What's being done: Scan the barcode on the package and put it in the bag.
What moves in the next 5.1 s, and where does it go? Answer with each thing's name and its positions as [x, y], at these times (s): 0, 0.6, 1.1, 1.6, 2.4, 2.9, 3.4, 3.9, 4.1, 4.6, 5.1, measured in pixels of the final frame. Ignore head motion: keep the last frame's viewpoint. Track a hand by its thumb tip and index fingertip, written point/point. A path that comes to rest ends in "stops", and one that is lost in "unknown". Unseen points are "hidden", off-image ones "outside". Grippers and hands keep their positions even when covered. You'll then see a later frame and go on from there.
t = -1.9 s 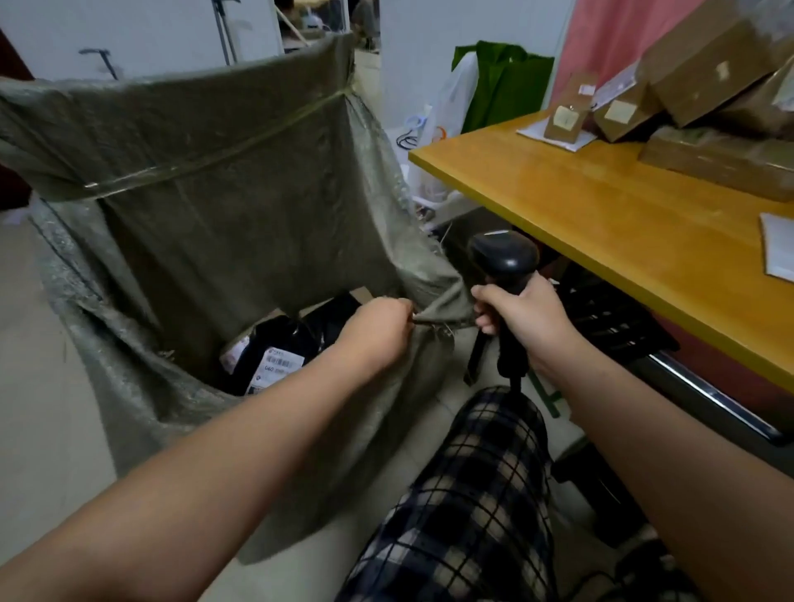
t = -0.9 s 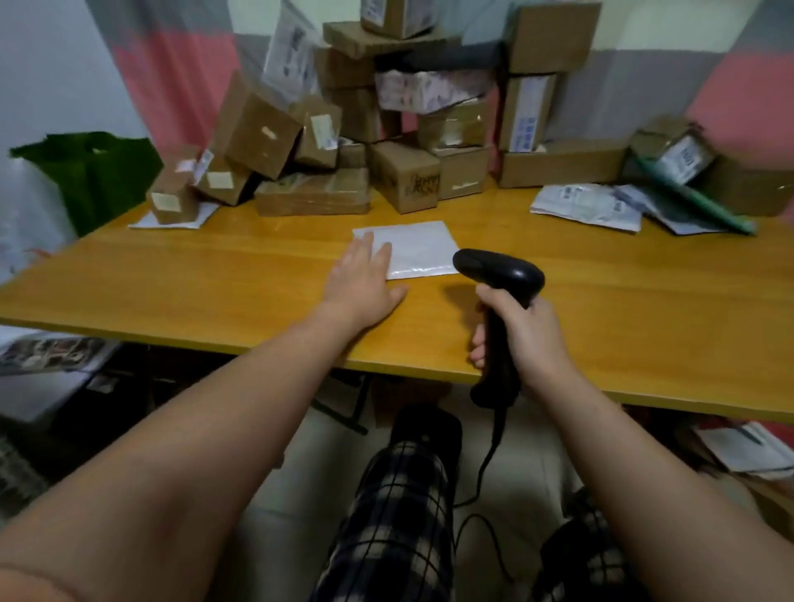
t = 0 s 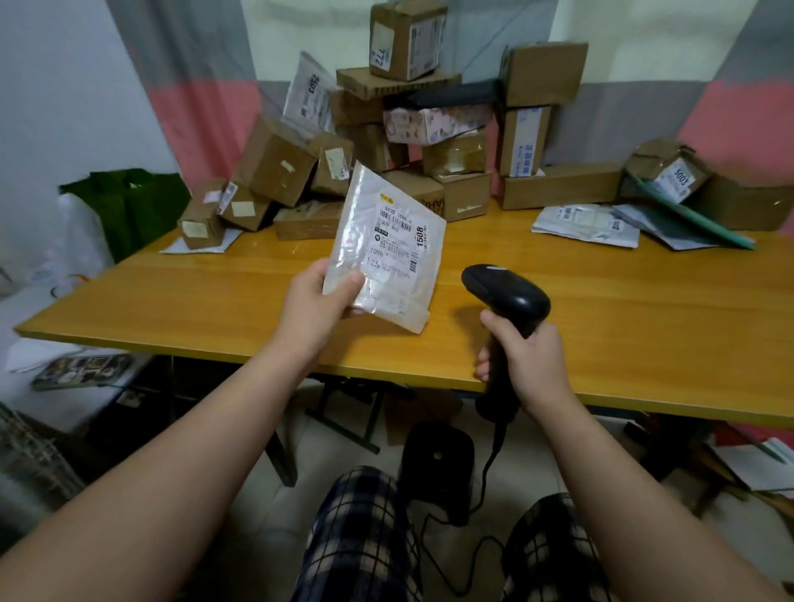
black handheld barcode scanner: [507, 308] [463, 302] [460, 302] [264, 352] outside [211, 336] [545, 231] [771, 181] [729, 188] [667, 216] [616, 255]
white padded envelope (1508): [387, 248] [389, 273] [388, 273] [143, 330] outside outside hidden hidden hidden hidden hidden
teal padded mailer: [689, 212] [689, 212] [689, 212] [689, 212] [689, 212] [689, 212] [689, 212] [689, 212] [661, 197] [633, 221] [565, 257]
grey-blue poly mailer (060): [670, 228] [670, 228] [670, 228] [670, 228] [670, 228] [670, 228] [670, 228] [670, 228] [670, 228] [708, 223] [640, 240]
white poly mailer (7502): [587, 225] [587, 225] [587, 225] [587, 225] [587, 225] [587, 225] [587, 225] [587, 225] [616, 182] [604, 207] [532, 226]
left hand: [359, 275]/[362, 262] [360, 305]/[353, 311] [364, 305]/[356, 305] [153, 397]/[148, 410] outside [120, 377]/[103, 364] [425, 265]/[412, 247] [631, 239]/[621, 198] [654, 222]/[632, 194] [594, 232]/[576, 218] [534, 270]/[523, 263]
right hand: [481, 314]/[482, 332] [436, 316]/[446, 334] [432, 315]/[444, 344] [243, 388]/[258, 401] outside [184, 362]/[205, 342] [516, 232]/[521, 230] [724, 192]/[743, 199] [703, 186]/[706, 196] [653, 215]/[656, 230] [599, 257]/[603, 269]

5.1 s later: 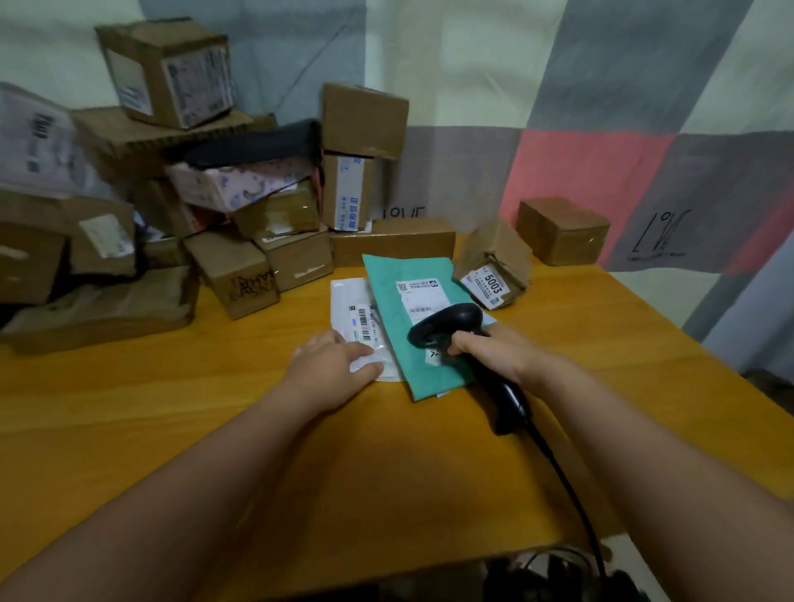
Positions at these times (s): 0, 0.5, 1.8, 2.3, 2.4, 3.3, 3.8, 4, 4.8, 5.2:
black handheld barcode scanner: [462, 340] [399, 395] [399, 325] [390, 358] [378, 355] [325, 342] [321, 336] [320, 335] outside hidden
teal padded mailer: [419, 323] [292, 432] [289, 343] [279, 339] [246, 301] [243, 307] [242, 308] [241, 309] outside hidden
grey-blue poly mailer (060): [481, 323] [338, 390] [312, 448] stops
white poly mailer (7502): [362, 325] [300, 357] [223, 464] stops
left hand: [381, 359]/[372, 343] [239, 442]/[234, 412] [230, 383]/[213, 429] [249, 362]/[249, 352] [217, 349]/[223, 339] [192, 345]/[201, 333] [195, 342]/[205, 332] [194, 344]/[204, 331] outside unknown
right hand: [443, 347]/[452, 354] [377, 402]/[373, 414] [368, 334]/[372, 335] [353, 364]/[353, 369] [347, 364]/[344, 385] [291, 361]/[308, 381] [291, 361]/[310, 380] [288, 360]/[311, 381] outside unknown

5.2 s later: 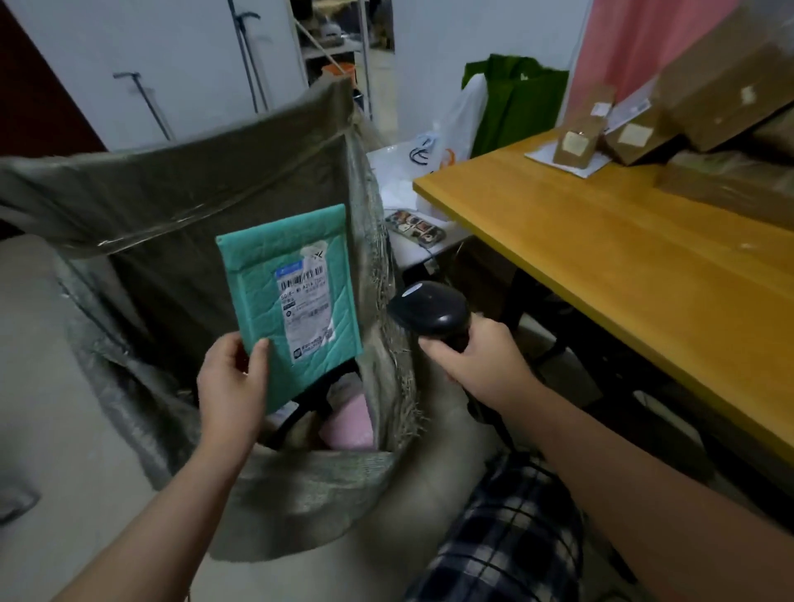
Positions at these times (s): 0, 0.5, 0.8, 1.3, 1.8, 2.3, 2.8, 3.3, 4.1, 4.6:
black handheld barcode scanner: [431, 314] [412, 321] [361, 338] [402, 341] [618, 357] outside outside outside outside outside
teal padded mailer: [293, 302] [268, 315] [244, 334] [313, 347] [327, 367] stops
left hand: [261, 338]/[260, 349] [238, 332]/[239, 331] [218, 353]/[219, 355] [302, 340]/[276, 329] [524, 324]/[516, 295] outside outside outside outside outside/[767, 357]
right hand: [420, 337]/[436, 343] [401, 339]/[418, 349] [352, 359]/[368, 363] [392, 358]/[408, 369] [594, 368]/[613, 382] outside outside outside outside outside

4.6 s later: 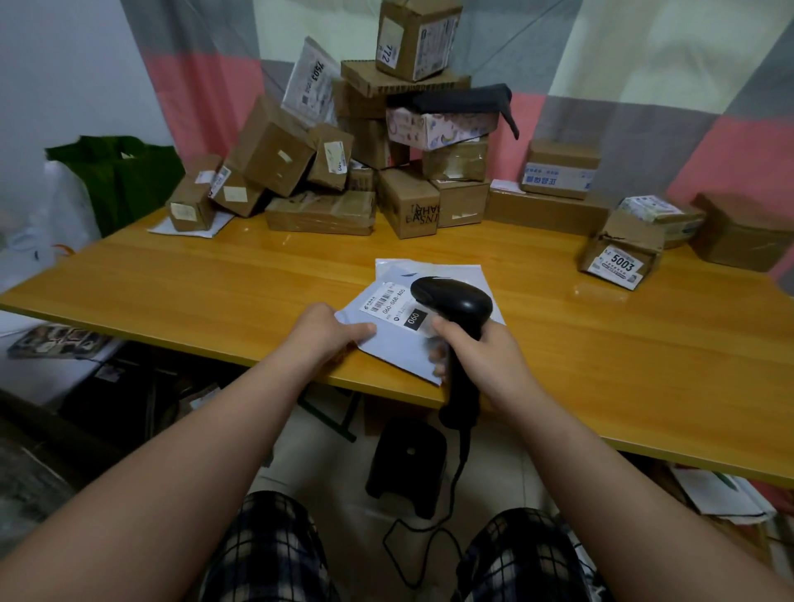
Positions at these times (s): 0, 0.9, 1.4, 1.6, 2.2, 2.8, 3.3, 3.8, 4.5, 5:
black handheld barcode scanner: [457, 313] [454, 283] [319, 271] [115, 339] outside [133, 421] [160, 432] [393, 338] [502, 343] [474, 350]
grey-blue poly mailer (060): [407, 318] [383, 282] [231, 293] [6, 394] outside outside [51, 525] outside stops
white poly mailer (7502): [409, 269] [409, 269] [409, 269] [409, 269] [409, 269] [409, 269] [409, 269] [409, 269] [406, 329] [404, 327]
large grey-green woven sack: [37, 496] [37, 496] [37, 496] [37, 496] outside outside outside outside stops
left hand: [375, 325]/[346, 331] [342, 241]/[347, 236] [197, 220]/[198, 208] outside outside outside outside [299, 364]/[296, 345] [414, 367]/[411, 366] [366, 352]/[329, 337]
right hand: [431, 317]/[433, 332] [431, 290]/[439, 313] [299, 297]/[310, 317] [85, 375]/[135, 391] outside [116, 471]/[129, 423] [144, 469]/[160, 429] [366, 357]/[378, 364] [477, 343]/[480, 368] [452, 360]/[473, 385]

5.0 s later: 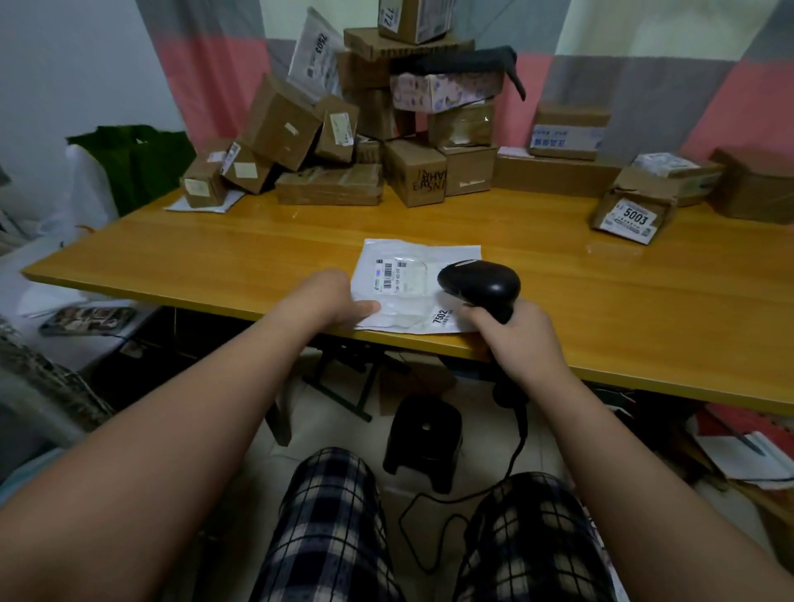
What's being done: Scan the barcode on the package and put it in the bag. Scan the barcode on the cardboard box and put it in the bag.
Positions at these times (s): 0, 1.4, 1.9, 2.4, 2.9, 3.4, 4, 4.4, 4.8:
black handheld barcode scanner: [483, 290] [401, 291] [59, 440] [25, 470] [87, 426] [342, 297] [712, 223] [759, 212] [735, 204]
white poly mailer (7502): [413, 285] [367, 250] outside outside [4, 503] outside stops
small cardboard box (5003): [634, 207] [634, 207] [634, 207] [634, 207] [634, 207] [634, 207] [634, 207] [639, 207] [607, 218]
left hand: [376, 305]/[340, 294] [301, 257]/[286, 252] outside outside outside [273, 313]/[261, 286] [566, 244]/[559, 215] [690, 205]/[653, 170] [627, 184]/[608, 187]
right hand: [461, 301]/[482, 325] [397, 328]/[427, 338] [49, 481]/[94, 467] [20, 498]/[54, 486] [73, 453]/[110, 445] [326, 312]/[342, 329] [677, 215]/[679, 239] [730, 206]/[729, 233] [703, 206]/[710, 217]

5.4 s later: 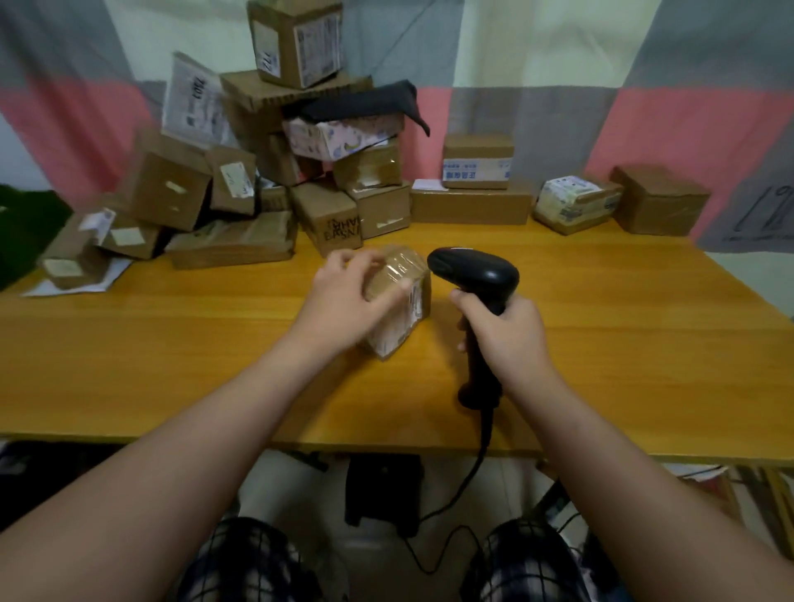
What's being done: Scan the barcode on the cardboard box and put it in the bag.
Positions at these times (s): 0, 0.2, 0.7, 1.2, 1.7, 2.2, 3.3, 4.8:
black handheld barcode scanner: [479, 288] [487, 296] [393, 322] [373, 325] [41, 464] outside outside [352, 315]
small cardboard box (5003): [396, 299] [397, 298] [315, 290] [306, 286] outside outside outside hidden
left hand: [402, 281]/[382, 251] [395, 299]/[371, 254] [321, 329]/[263, 261] [314, 320]/[254, 257] outside outside outside [224, 375]/[220, 377]
right hand: [453, 289]/[456, 305] [459, 300]/[463, 316] [372, 339]/[385, 353] [351, 343]/[364, 357] [19, 531]/[40, 509] outside outside [330, 306]/[349, 321]

